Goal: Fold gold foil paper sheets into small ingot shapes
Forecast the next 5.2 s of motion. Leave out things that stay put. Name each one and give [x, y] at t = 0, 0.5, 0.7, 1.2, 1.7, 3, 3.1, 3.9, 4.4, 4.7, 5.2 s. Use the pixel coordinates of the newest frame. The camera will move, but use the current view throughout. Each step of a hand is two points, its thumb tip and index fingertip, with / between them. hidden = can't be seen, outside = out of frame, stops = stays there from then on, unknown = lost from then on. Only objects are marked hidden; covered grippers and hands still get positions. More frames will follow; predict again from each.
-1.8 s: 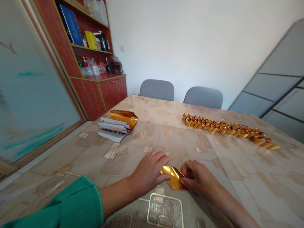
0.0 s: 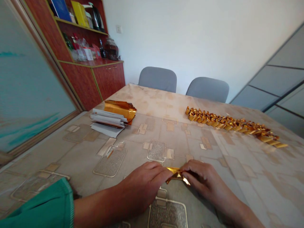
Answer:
left hand: [160, 185]/[176, 178] [161, 187]/[177, 174] [160, 189]/[178, 179] [164, 190]/[176, 179] [167, 189]/[177, 179] [160, 188]/[176, 182] [160, 188]/[176, 182] [163, 189]/[179, 183] [161, 191]/[174, 184] [161, 191]/[173, 185] [162, 195]/[176, 185]
right hand: [182, 173]/[180, 180] [180, 171]/[181, 176] [180, 170]/[182, 175] [179, 170]/[182, 175] [180, 168]/[182, 174] [186, 182]/[180, 171] [185, 183]/[179, 172] [185, 205]/[178, 180] [192, 202]/[181, 180] [184, 190]/[178, 174] [189, 175]/[186, 175]

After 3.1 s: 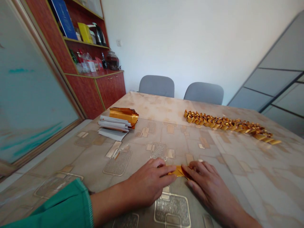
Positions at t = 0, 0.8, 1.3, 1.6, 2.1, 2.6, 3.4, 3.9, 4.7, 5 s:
gold foil paper sheet: [178, 172] [181, 171] [180, 171] [178, 171] [180, 171] [179, 170] [175, 167] [182, 164] [178, 161] [179, 164]
left hand: [163, 185]/[177, 178] [166, 185]/[180, 178] [164, 186]/[176, 180] [164, 187]/[174, 181] [165, 190]/[177, 180] [172, 177]/[174, 179] [174, 167]/[169, 173] [172, 160]/[169, 169] [179, 164]/[174, 169] [179, 167]/[174, 172]
right hand: [186, 179]/[180, 169] [187, 199]/[179, 177] [193, 196]/[182, 177] [185, 186]/[179, 171] [189, 171]/[186, 172] [185, 173]/[188, 172] [174, 167]/[176, 171] [195, 148]/[193, 152] [183, 159]/[184, 162] [183, 162]/[180, 162]

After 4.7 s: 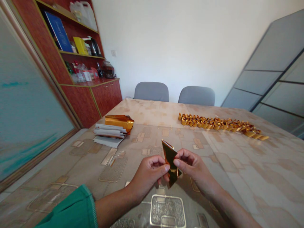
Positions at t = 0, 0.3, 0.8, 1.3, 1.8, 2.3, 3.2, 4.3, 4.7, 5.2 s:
gold foil paper sheet: [171, 163] [172, 166] [175, 171] [168, 162] [167, 161] [165, 161] [166, 166] [166, 161] [164, 160] [164, 160]
left hand: [172, 165]/[168, 171] [173, 169]/[168, 174] [175, 171]/[171, 176] [168, 160]/[165, 165] [167, 160]/[163, 164] [164, 158]/[162, 158] [167, 164]/[164, 163] [170, 165]/[170, 170] [169, 164]/[169, 169] [170, 164]/[170, 168]
right hand: [174, 160]/[177, 163] [174, 162]/[173, 164] [176, 156]/[178, 164] [170, 162]/[172, 169] [171, 163]/[178, 171] [175, 168]/[167, 160] [171, 177]/[164, 174] [169, 165]/[174, 172] [169, 163]/[171, 171] [169, 164]/[169, 170]

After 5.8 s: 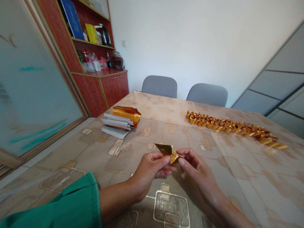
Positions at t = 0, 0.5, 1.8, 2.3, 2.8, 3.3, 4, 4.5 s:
gold foil paper sheet: [170, 154] [170, 157] [171, 160] [178, 162] [177, 181] [174, 171] [171, 166] [171, 162]
left hand: [175, 158]/[174, 161] [176, 162]/[176, 165] [174, 162]/[167, 154] [173, 162]/[174, 161] [178, 166]/[170, 169] [176, 164]/[168, 162] [170, 159]/[163, 155] [172, 160]/[163, 156]
right hand: [178, 159]/[177, 156] [176, 163]/[179, 164] [179, 170]/[175, 156] [180, 161]/[179, 167] [177, 162]/[177, 171] [176, 162]/[174, 165] [174, 174]/[165, 168] [173, 173]/[168, 168]

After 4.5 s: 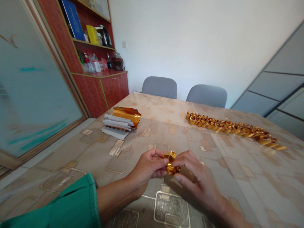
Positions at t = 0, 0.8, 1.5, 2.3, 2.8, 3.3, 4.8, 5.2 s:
gold foil paper sheet: [171, 163] [171, 165] [174, 160] [175, 161] [176, 162] [175, 159] [174, 164] [176, 171]
left hand: [173, 160]/[164, 157] [172, 160]/[163, 157] [175, 162]/[171, 163] [177, 163]/[169, 162] [178, 165]/[169, 164] [176, 163]/[168, 162] [176, 165]/[166, 166] [182, 176]/[170, 175]
right hand: [174, 174]/[169, 169] [171, 175]/[165, 176] [173, 164]/[178, 172] [175, 164]/[182, 170] [175, 164]/[184, 169] [174, 165]/[177, 169] [180, 161]/[180, 177] [175, 169]/[176, 173]

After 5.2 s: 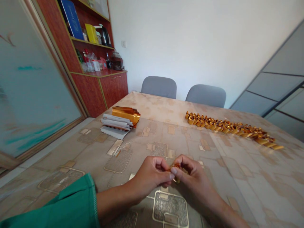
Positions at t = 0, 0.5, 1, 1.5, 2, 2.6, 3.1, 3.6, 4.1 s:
gold foil paper sheet: [175, 171] [176, 175] [174, 174] [174, 172] [179, 161] stops
left hand: [180, 175]/[169, 175] [179, 174]/[170, 173] [178, 179]/[168, 178] [176, 166]/[171, 172] [175, 164]/[171, 165] [177, 169]/[170, 168] [172, 162]/[169, 162] [172, 163]/[168, 163] [171, 163]/[169, 167]
right hand: [173, 168]/[175, 172] [175, 162]/[176, 171] [171, 168]/[174, 177] [175, 164]/[175, 172] [180, 159]/[180, 166] [178, 164]/[177, 169] [175, 163]/[179, 170] [174, 165]/[174, 169] [173, 164]/[174, 169]

